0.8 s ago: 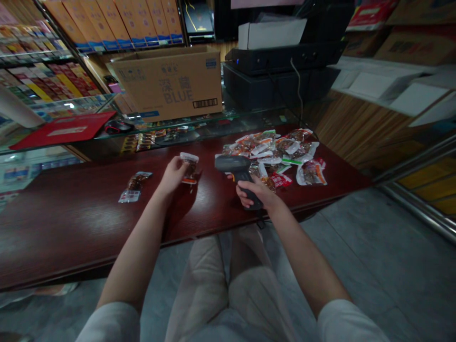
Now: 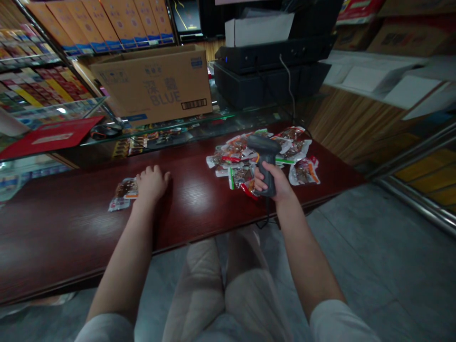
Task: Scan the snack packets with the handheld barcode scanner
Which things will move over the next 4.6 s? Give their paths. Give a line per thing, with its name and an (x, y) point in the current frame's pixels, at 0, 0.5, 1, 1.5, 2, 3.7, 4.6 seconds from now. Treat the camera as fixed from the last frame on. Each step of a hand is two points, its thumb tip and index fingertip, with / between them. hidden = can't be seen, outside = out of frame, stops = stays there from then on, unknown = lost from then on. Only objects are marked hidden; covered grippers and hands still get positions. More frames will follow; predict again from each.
handheld barcode scanner: (266, 158) (264, 158) (253, 168) (247, 171) (252, 168) (263, 159) (257, 163)
orange-edged snack packet: (130, 189) (143, 188) stops
green-edged snack packet: (217, 161) (216, 157) (201, 164) (204, 168) (196, 170) (150, 169) (150, 169)
orange-edged snack packet: hidden hidden hidden hidden (223, 152) hidden (193, 170)
left hand: (170, 173)/(162, 170) (218, 160)/(211, 153) (200, 172)/(191, 162) (205, 177)/(198, 165) (194, 175)/(188, 160) unknown
right hand: (261, 163)/(258, 166) (260, 164)/(257, 168) (256, 174)/(251, 179) (246, 180)/(245, 182) (250, 177)/(250, 180) (262, 165)/(258, 171) (256, 173)/(255, 178)

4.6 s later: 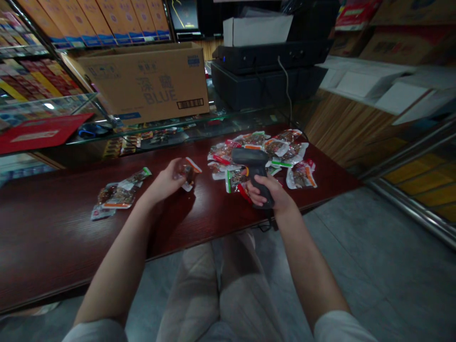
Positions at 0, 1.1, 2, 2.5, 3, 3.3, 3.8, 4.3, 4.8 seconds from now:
handheld barcode scanner: (255, 166) (263, 163) (244, 181) (245, 180) (264, 163) (264, 163) (262, 163) (258, 166) (251, 173)
orange-edged snack packet: (188, 173) (155, 178) (155, 178) (155, 178) hidden hidden hidden hidden hidden
red snack packet: (222, 152) (230, 150) (204, 167) (205, 166) (158, 176) (164, 168) (163, 173) stops
orange-edged snack packet: hidden hidden hidden hidden (224, 169) (224, 169) (218, 169) (211, 169) (213, 166)
left hand: (185, 178)/(183, 159) (225, 158)/(220, 153) (205, 179)/(196, 161) (203, 179)/(197, 163) (148, 176)/(139, 165) (172, 178)/(168, 174) unknown
right hand: (253, 177)/(252, 182) (260, 166)/(255, 172) (245, 192)/(238, 189) (245, 191)/(241, 188) (260, 167)/(258, 177) (260, 166)/(254, 172) (259, 167)/(252, 172) (257, 172)/(251, 176) (251, 179)/(246, 182)

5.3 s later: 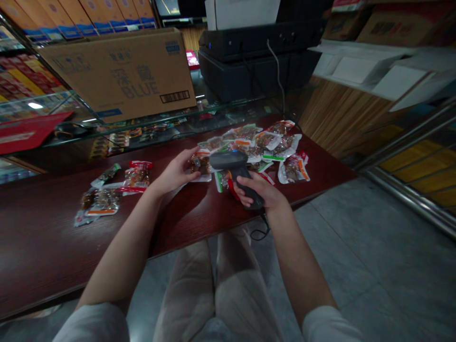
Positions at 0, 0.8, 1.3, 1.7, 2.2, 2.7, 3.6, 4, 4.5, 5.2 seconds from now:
handheld barcode scanner: (237, 169) (243, 164) (244, 162) (244, 162) (241, 164) (239, 166) (242, 164) (248, 159) (247, 160) (241, 166)
orange-edged snack packet: (199, 166) (173, 169) (158, 176) (143, 183) stops
green-edged snack packet: (211, 145) (211, 145) (211, 145) (200, 152) (194, 155) (200, 158) (164, 166) (147, 166) (151, 163) (151, 163)
green-edged snack packet: hidden hidden hidden hidden hidden hidden (217, 160) (217, 160) (203, 163) (202, 159)
left hand: (200, 175)/(201, 147) (168, 159)/(164, 153) (172, 164)/(172, 155) (198, 160)/(196, 161) (196, 168)/(192, 151) (199, 174)/(201, 159) (189, 171)/(186, 159) (191, 165)/(182, 157) (199, 166)/(190, 164) (198, 171)/(202, 157)
right hand: (235, 178)/(234, 180) (242, 171)/(239, 176) (242, 170)/(242, 175) (242, 170)/(242, 175) (239, 172)/(239, 177) (234, 177)/(233, 178) (238, 172)/(237, 174) (243, 168)/(244, 173) (242, 168)/(246, 176) (234, 177)/(235, 176)

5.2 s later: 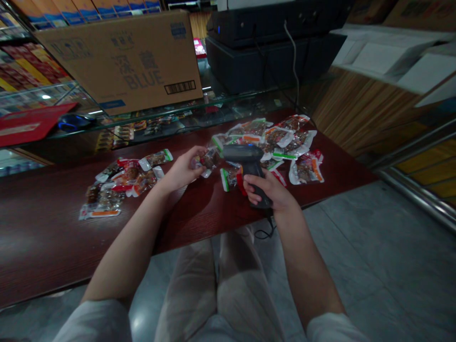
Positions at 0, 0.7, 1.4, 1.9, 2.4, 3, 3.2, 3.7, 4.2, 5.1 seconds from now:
handheld barcode scanner: (250, 164) (251, 164) (260, 156) (248, 165) (240, 172) (254, 163) (263, 157) (265, 155) (249, 162) (231, 183)
green-edged snack packet: (210, 158) (188, 157) (141, 160) stops
orange-edged snack packet: (223, 140) (223, 140) (214, 145) (208, 148) (198, 161) (178, 167) (173, 169) (163, 173) stops
green-edged snack packet: (230, 178) (230, 178) (230, 178) (230, 178) (230, 178) (230, 178) (230, 178) (233, 174) (191, 161) (189, 167)
left hand: (203, 168)/(208, 153) (190, 165)/(186, 150) unknown
right hand: (242, 177)/(243, 175) (245, 174)/(239, 171) (255, 164)/(256, 174) (243, 175)/(241, 175) (238, 186)/(244, 186) (251, 175)/(244, 174) (260, 165)/(251, 168) (261, 163)/(252, 164) (246, 173)/(241, 172) (221, 196)/(225, 191)

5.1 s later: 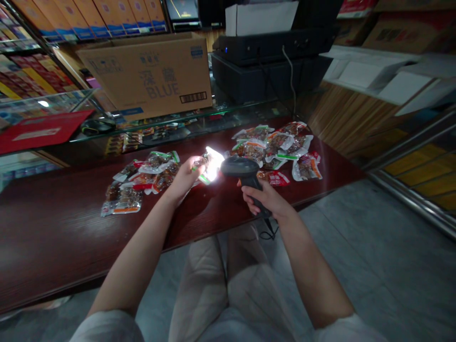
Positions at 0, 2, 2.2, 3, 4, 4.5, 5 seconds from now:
handheld barcode scanner: (246, 178) (296, 141) (301, 140) (251, 178) (280, 142) (277, 154) (275, 152)
green-edged snack packet: (208, 165) (169, 175) stops
orange-edged snack packet: hidden (217, 172) (215, 171) (212, 165) (162, 154) (185, 153) (185, 153)
clear packet of dark brown snack: hidden (228, 156) (228, 156) (228, 156) (228, 156) (228, 156) (213, 158)
left hand: (205, 167)/(206, 160) (218, 179)/(211, 157) (219, 177)/(209, 154) (213, 175)/(211, 156) (178, 163)/(171, 150) (230, 162)/(227, 150) (216, 166)/(209, 163)
right hand: (239, 188)/(239, 186) (289, 141)/(287, 145) (293, 144)/(294, 145) (242, 185)/(240, 183) (274, 147)/(268, 151) (272, 150)/(266, 158) (267, 148)/(263, 155)

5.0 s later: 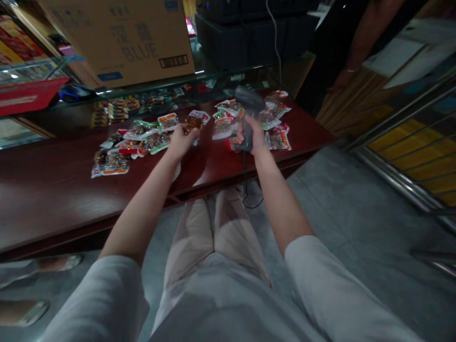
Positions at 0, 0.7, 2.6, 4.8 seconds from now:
handheld barcode scanner: (249, 112) (197, 147) (235, 119) (223, 132)
clear packet of dark brown snack: (194, 123) (168, 164) (139, 123) (141, 125)
left hand: (198, 131)/(190, 129) (169, 173)/(164, 159) (151, 132)/(151, 127) unknown
right hand: (241, 108)/(239, 117) (193, 152)/(192, 153) (228, 119)/(230, 127) (219, 139)/(217, 140)

